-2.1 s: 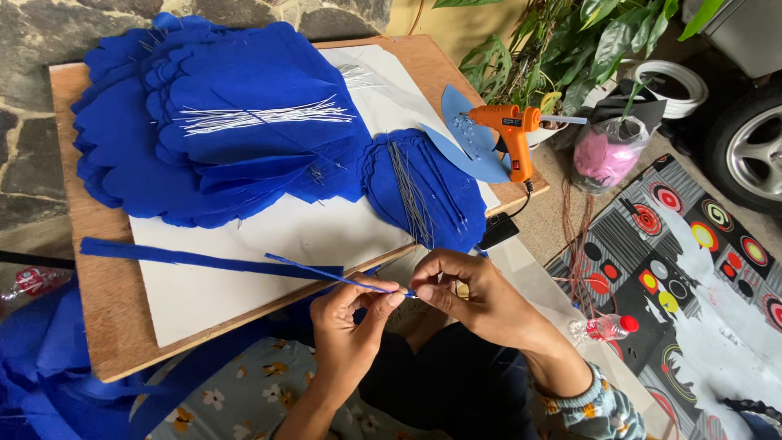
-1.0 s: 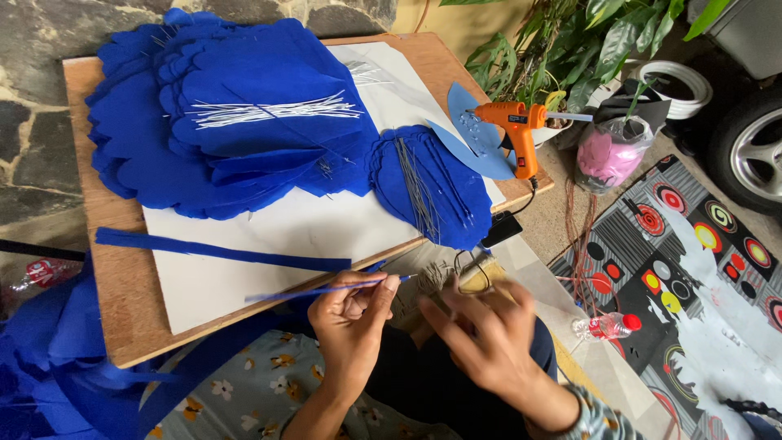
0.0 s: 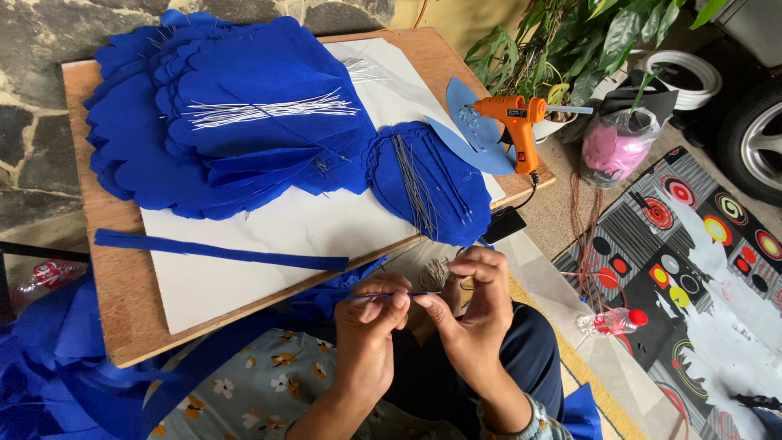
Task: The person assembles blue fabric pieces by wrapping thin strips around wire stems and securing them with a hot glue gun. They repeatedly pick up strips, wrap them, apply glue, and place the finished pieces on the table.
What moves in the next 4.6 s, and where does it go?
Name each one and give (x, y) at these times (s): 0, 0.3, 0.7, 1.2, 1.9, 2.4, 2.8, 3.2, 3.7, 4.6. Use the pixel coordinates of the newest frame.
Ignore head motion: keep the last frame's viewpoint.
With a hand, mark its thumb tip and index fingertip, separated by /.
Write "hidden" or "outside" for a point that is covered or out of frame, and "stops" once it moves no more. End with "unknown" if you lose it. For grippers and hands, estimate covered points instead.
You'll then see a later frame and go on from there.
blue-wrapped wire stem: (385, 295) (376, 294) (354, 307) (344, 286) (404, 296) (454, 189) hidden hidden hidden hidden
left hand: (406, 296)/(398, 297) (401, 294)/(396, 296) (405, 294)/(393, 303) (400, 280)/(396, 283) (448, 321)/(440, 324) (407, 334)/(395, 282) (225, 302)/(213, 277) (209, 294)/(199, 276) (214, 297)/(211, 282) (399, 298)/(408, 268)
right hand: (421, 296)/(451, 269) (425, 284)/(468, 256) (420, 293)/(465, 254) (497, 295)/(499, 293) (415, 315)/(417, 286) (447, 175)/(447, 169) (423, 156)/(427, 147) (418, 155)/(438, 168) (427, 152)/(431, 166) (473, 304)/(479, 300)

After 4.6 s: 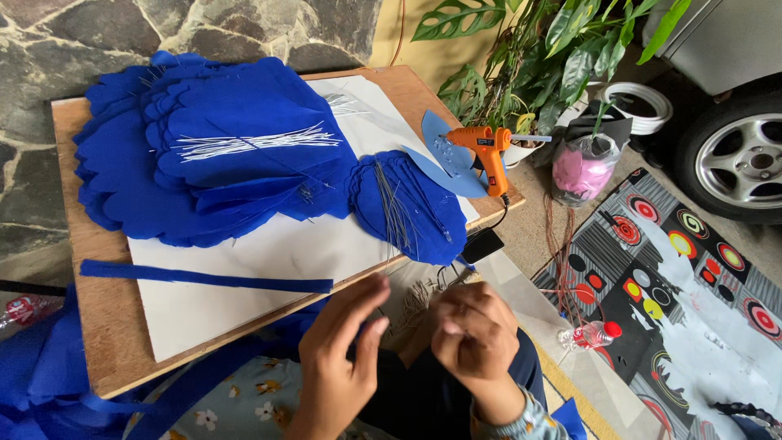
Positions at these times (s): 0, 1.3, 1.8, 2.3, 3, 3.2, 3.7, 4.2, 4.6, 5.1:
thin bare metal wire: (409, 325) outside (66, 368) (189, 344) (84, 343) hidden hidden hidden hidden (390, 306)
single narrow blue fabric strip: hidden hidden hidden (309, 279) (235, 232) (289, 162) (375, 120) (407, 322) (423, 334) (400, 311)
bundle of long blue fabric strips: (205, 277) (223, 268) (234, 273) (236, 261) (241, 243) stops
left hand: (380, 318)/(388, 288) outside outside (184, 349)/(194, 331) (97, 350)/(86, 339) (144, 328)/(134, 310) (263, 300)/(261, 283) (354, 309)/(357, 302) (392, 319)/(393, 319) (389, 312)/(401, 304)
right hand: (449, 319)/(455, 315) (189, 261)/(192, 262) (193, 268)/(197, 269) (317, 278)/(325, 266) (205, 160)/(206, 171) (233, 114)/(237, 103) (372, 100)/(377, 49) (404, 314)/(386, 298) (422, 338)/(404, 326) (476, 165)/(496, 176)

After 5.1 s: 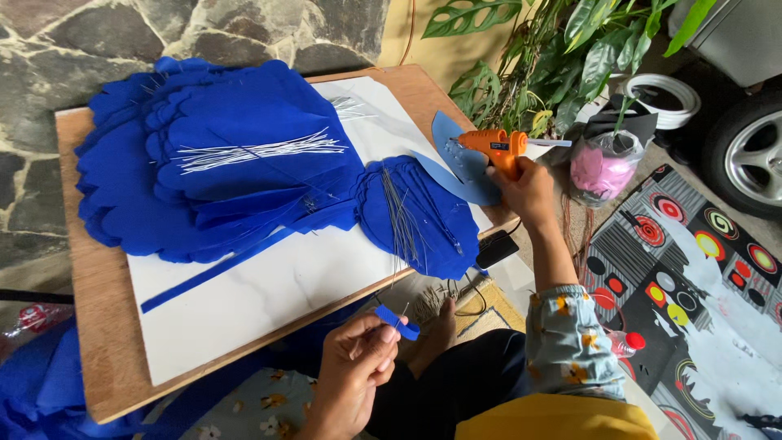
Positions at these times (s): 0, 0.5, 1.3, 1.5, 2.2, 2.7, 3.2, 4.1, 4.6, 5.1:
thin bare metal wire: (396, 325) (394, 322) (363, 309) (370, 310) (383, 318) (389, 319) (393, 320) stops
single narrow blue fabric strip: (407, 330) (411, 332) (380, 318) (382, 317) (391, 315) (395, 317) (398, 318) stops
orange hot glue gun: (501, 150) (533, 140) (648, 142) (638, 162) (525, 310) (511, 329) (511, 332) (514, 338) (510, 343) (507, 346)
left hand: (396, 331)/(408, 322) (395, 327)/(407, 316) (365, 316)/(367, 313) (371, 317)/(373, 313) (390, 319)/(392, 317) (394, 322)/(394, 321) (397, 324)/(397, 324) stops
right hand: (490, 170)/(511, 181) (521, 156)/(522, 165) (626, 158)/(621, 167) (619, 174)/(610, 189) (505, 329)/(499, 316) (489, 340)/(488, 333) (494, 342)/(499, 334) (497, 346)/(505, 333) (495, 350)/(505, 342) (492, 352)/(503, 341)

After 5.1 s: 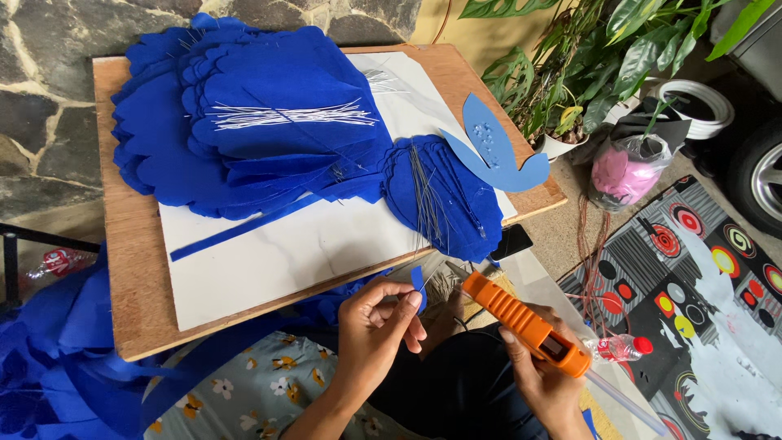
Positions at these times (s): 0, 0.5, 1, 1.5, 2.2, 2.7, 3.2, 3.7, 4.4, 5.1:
thin bare metal wire: (415, 295) (417, 295) (415, 294) (433, 306) (430, 311) (421, 300) (415, 304) (424, 312) (427, 316) (431, 318)
single narrow blue fabric strip: (419, 293) (422, 296) (427, 307) (441, 308) (437, 315) (430, 309) (425, 300) (488, 298) (486, 304) (491, 309)
orange hot glue gun: (529, 325) (527, 323) (542, 294) (570, 251) (535, 137) stops
left hand: (418, 297)/(418, 298) (419, 299)/(420, 301) (420, 297)/(421, 309) (438, 307)/(441, 315) (432, 311)/(431, 319) (423, 299)/(426, 309) (421, 303)/(423, 305) (428, 312)/(437, 317) (432, 322)/(439, 288) (431, 321)/(443, 297)
right hand: (506, 334)/(519, 324) (506, 331)/(516, 321) (525, 313)/(511, 314) (560, 271)/(538, 248) (518, 152)/(532, 172) (536, 167)/(551, 155) (422, 321)/(423, 300) (468, 285)/(453, 273) (462, 294)/(456, 293) (466, 299)/(457, 296)

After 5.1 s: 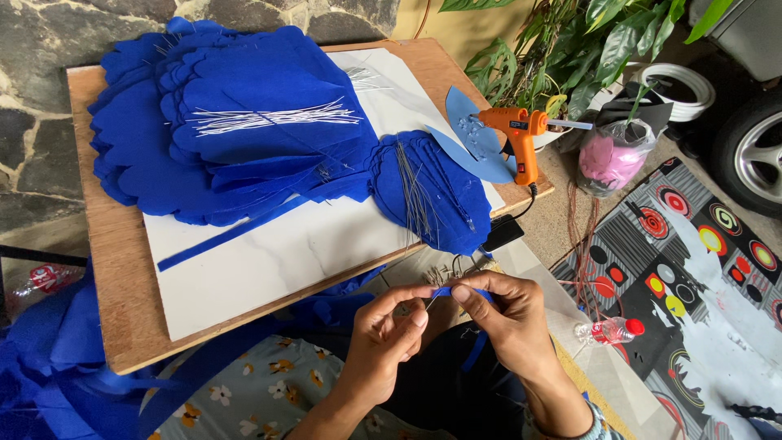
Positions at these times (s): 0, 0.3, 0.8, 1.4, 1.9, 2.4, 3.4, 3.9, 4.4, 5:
single narrow blue fabric strip: (481, 299) (481, 299) (481, 303) (484, 300) (479, 304) (467, 307) (472, 313) (459, 326) (441, 330) (466, 314)
left hand: (423, 315)/(434, 291) (424, 312)/(436, 290) (418, 307)/(435, 289) (429, 315)/(421, 298) (436, 316)/(442, 306) (424, 309)/(432, 293) (431, 316)/(433, 324) (416, 311)/(419, 315) (401, 309)/(397, 312) (432, 325)/(431, 327)
right hand: (456, 291)/(448, 289) (455, 293)/(448, 289) (450, 297)/(443, 286) (453, 292)/(453, 299) (450, 303)/(451, 307) (444, 297)/(444, 297) (445, 307)/(443, 304) (429, 312)/(431, 300) (415, 313)/(422, 302) (440, 318)/(441, 318)

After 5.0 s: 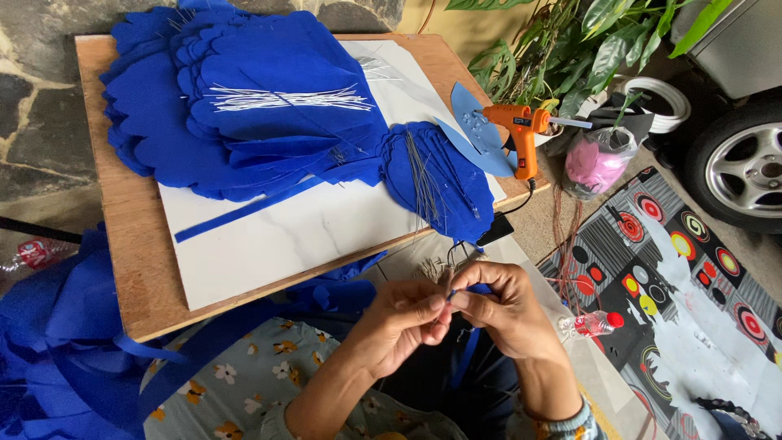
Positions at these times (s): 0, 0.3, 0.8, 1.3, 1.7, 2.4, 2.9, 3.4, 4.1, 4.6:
thin bare metal wire: (444, 299) (447, 308) (433, 291) (436, 284) (438, 278) (449, 325) (437, 311) (450, 320) (463, 325) (472, 323)
single narrow blue fabric strip: (478, 295) (479, 294) (470, 302) (454, 304) (455, 307) (472, 301) (466, 289) (482, 320) (457, 302) hidden
left hand: (445, 305)/(443, 306) (446, 312)/(443, 321) (432, 289)/(433, 298) (421, 284)/(420, 280) (435, 281)/(437, 272) (454, 304)/(452, 302) (446, 284)/(438, 289) (435, 281)/(444, 277) (452, 291)/(447, 300) (446, 284)/(443, 288)
right hand: (454, 297)/(453, 298) (458, 303)/(454, 304) (441, 288)/(442, 282) (428, 292)/(429, 281) (446, 265)/(445, 270) (458, 275)/(454, 278) (443, 274)/(443, 265) (443, 294)/(444, 298) (456, 303)/(449, 305) (453, 303)/(454, 298)

